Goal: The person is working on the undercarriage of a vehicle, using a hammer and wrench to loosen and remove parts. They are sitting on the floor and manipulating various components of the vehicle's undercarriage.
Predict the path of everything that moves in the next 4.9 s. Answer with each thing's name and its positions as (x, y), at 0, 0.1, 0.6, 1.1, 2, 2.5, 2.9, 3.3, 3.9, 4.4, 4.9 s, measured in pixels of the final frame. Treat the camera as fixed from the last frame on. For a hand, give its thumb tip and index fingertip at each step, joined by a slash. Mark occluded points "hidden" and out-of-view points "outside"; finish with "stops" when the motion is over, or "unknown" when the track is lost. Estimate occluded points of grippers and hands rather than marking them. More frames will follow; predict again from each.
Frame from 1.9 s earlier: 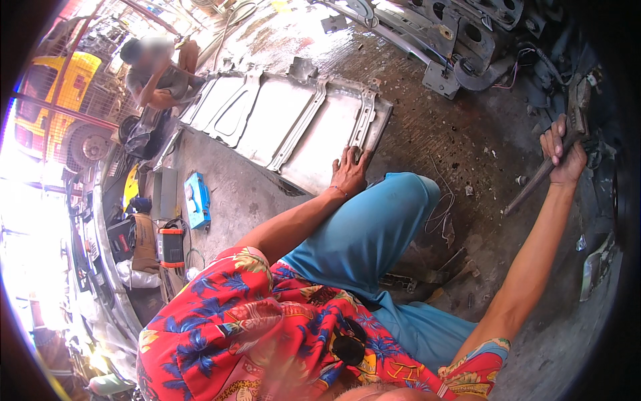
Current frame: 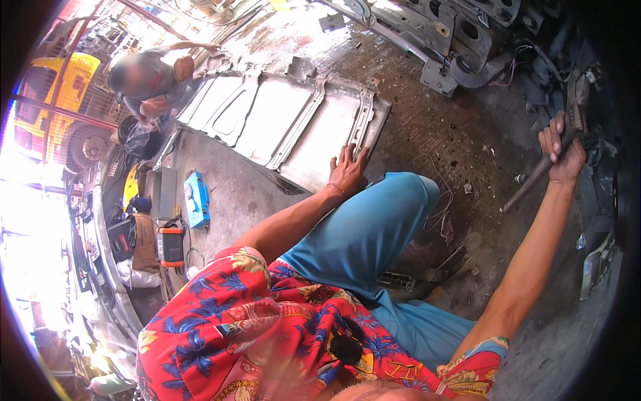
large rusty pipe wrench: (556, 154) (556, 154) (557, 151) (557, 152) (548, 127) (545, 123) (543, 124) (553, 141) (553, 141) (548, 136) (544, 183)
left hand: (362, 179)/(366, 148) (363, 178)/(365, 147) (491, 185)/(496, 139) (535, 189)/(532, 169) (528, 175)/(523, 163) (523, 176)/(532, 169) (517, 183)/(522, 178) (528, 197)/(533, 190) (531, 192)/(528, 183) (511, 196)/(515, 191) (518, 230)/(527, 218)
right hand: (576, 126)/(563, 129) (577, 128)/(563, 130) (577, 124)/(564, 127) (581, 130)/(565, 126) (540, 104)/(538, 101) (537, 100)/(534, 96) (543, 103)/(543, 99) (547, 118)/(547, 112) (551, 113)/(552, 110) (551, 117)/(557, 115) (549, 157)/(550, 158)

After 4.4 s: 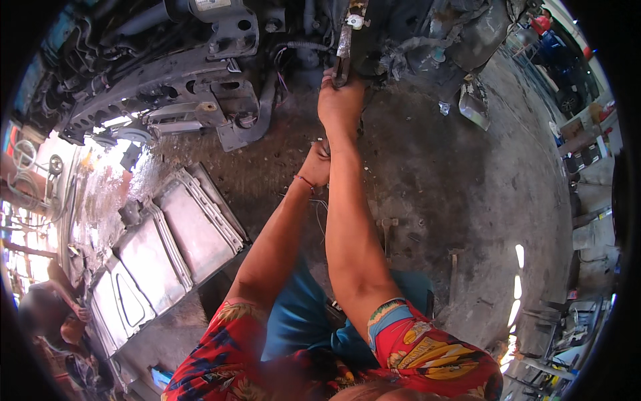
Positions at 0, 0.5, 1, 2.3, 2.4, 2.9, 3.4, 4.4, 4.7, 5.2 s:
large rusty pipe wrench: (338, 92) (366, 122) (431, 49) (421, 13) (420, 15) (403, 14) (395, 15) (369, 19) (375, 19) (362, 19)
left hand: (352, 159)/(352, 153) (383, 169)/(381, 154) (469, 133)/(466, 108) (478, 66)/(469, 60) (472, 59)/(464, 56) (453, 60)/(461, 74) (465, 71)/(452, 54) (417, 76)/(406, 53) (428, 80)/(416, 52) (410, 63)/(407, 59)
right hand: (327, 79)/(331, 71) (350, 106)/(353, 105) (425, 43)/(429, 39) (401, 5)/outside (399, 5)/outside (389, 16)/(397, 15) (376, 12)/(389, 14) (356, 11)/(363, 9) (369, 16)/(373, 11) (356, 15)/(369, 10)

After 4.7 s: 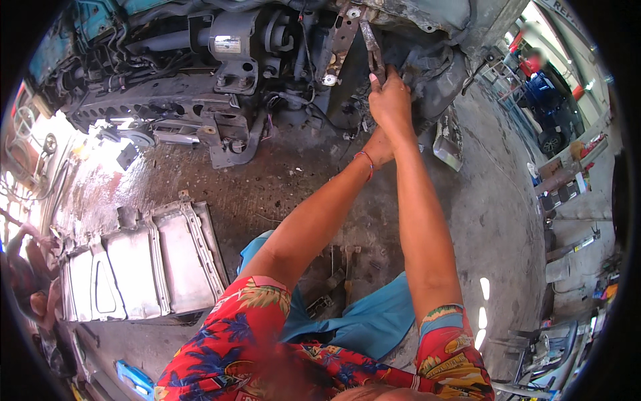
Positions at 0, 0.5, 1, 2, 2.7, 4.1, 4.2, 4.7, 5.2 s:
large rusty pipe wrench: (380, 82) (368, 82) (366, 82) (369, 107) (381, 106) (357, 168) (360, 166) (378, 110) (387, 92)
left hand: (416, 143)/(410, 115) (403, 129)/(402, 123) (388, 131)/(393, 133) (386, 141)/(388, 143) (398, 149)/(400, 153) (389, 200)/(389, 195) (393, 199)/(391, 191) (400, 110)/(396, 105) (405, 93)/(401, 83)
right hand: (375, 80)/(379, 74) (365, 79)/(376, 74) (357, 79)/(362, 75) (359, 82)/(374, 80) (369, 81)/(385, 72) (382, 235)/(380, 206) (379, 233)/(379, 208) (374, 177)/(373, 173) (394, 152)/(394, 146)

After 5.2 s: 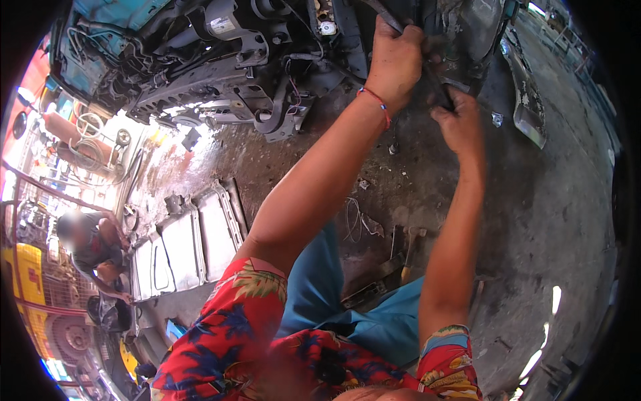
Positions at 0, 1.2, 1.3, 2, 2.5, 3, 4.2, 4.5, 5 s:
large rusty pipe wrench: (403, 32) (416, 48) (414, 49) (399, 47) (392, 60) (373, 68) (435, 128) (474, 142) (487, 155)
left hand: (420, 27)/(412, 16) (428, 20)/(418, 18) (425, 22)/(417, 20) (418, 30)/(414, 27) (417, 37)/(408, 28) (402, 31)/(396, 39) (417, 81)/(347, 9) outside outside
right hand: (435, 107)/(436, 101) (429, 133)/(441, 122) (424, 128)/(430, 122) (408, 132)/(412, 127) (421, 116)/(399, 114) (384, 115)/(376, 127) (437, 198)/(438, 195) (469, 193)/(469, 188) (484, 199)/(483, 192)

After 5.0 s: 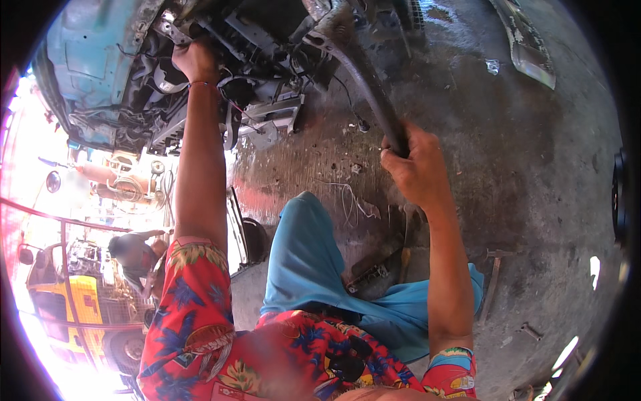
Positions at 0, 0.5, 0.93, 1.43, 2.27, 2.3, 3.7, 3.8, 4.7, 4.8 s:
large rusty pipe wrench: (381, 105) (371, 96) (354, 97) (315, 276) (149, 174) (158, 164) (172, 20) (181, 17) (284, 32) (280, 36)
left hand: (201, 31)/(201, 27) (205, 31)/(200, 27) (217, 48)/(201, 31) (229, 47)/(213, 40) (244, 39)/(237, 33) (244, 38)/(236, 33) (231, 65)/(233, 53) (228, 69)/(229, 59) (220, 72)/(213, 52) (216, 73)/(213, 56)
right hand: (389, 154)/(392, 146) (381, 157)/(384, 154) (358, 165)/(370, 159) (306, 292)/(326, 287) (163, 153)/(205, 141) (170, 147)/(213, 134) (160, 41)/(184, 30) (164, 36)/(189, 26) (284, 34)/(295, 29) (282, 39)/(291, 34)

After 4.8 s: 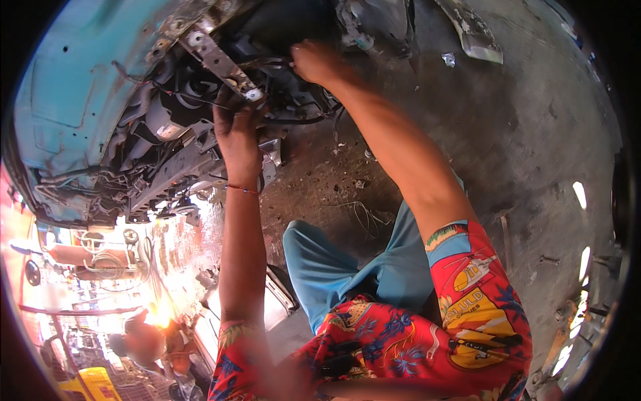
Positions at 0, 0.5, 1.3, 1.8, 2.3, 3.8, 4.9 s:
large rusty pipe wrench: (288, 63) (263, 58) (250, 59) (272, 49) hidden (299, 35) (300, 51)
left hand: (246, 106)/(234, 86) (235, 101)/(242, 101) (233, 103)/(233, 94) (244, 98)/(237, 83) (233, 70)/(251, 59) (227, 70)/(246, 64) (233, 75)/(250, 61)
right hand: (292, 66)/(299, 60) (276, 53)/(269, 45) (262, 44)/(251, 41) (265, 42)/(250, 26) (293, 38)/(270, 27) (299, 38)/(274, 42) (299, 60)/(279, 50)

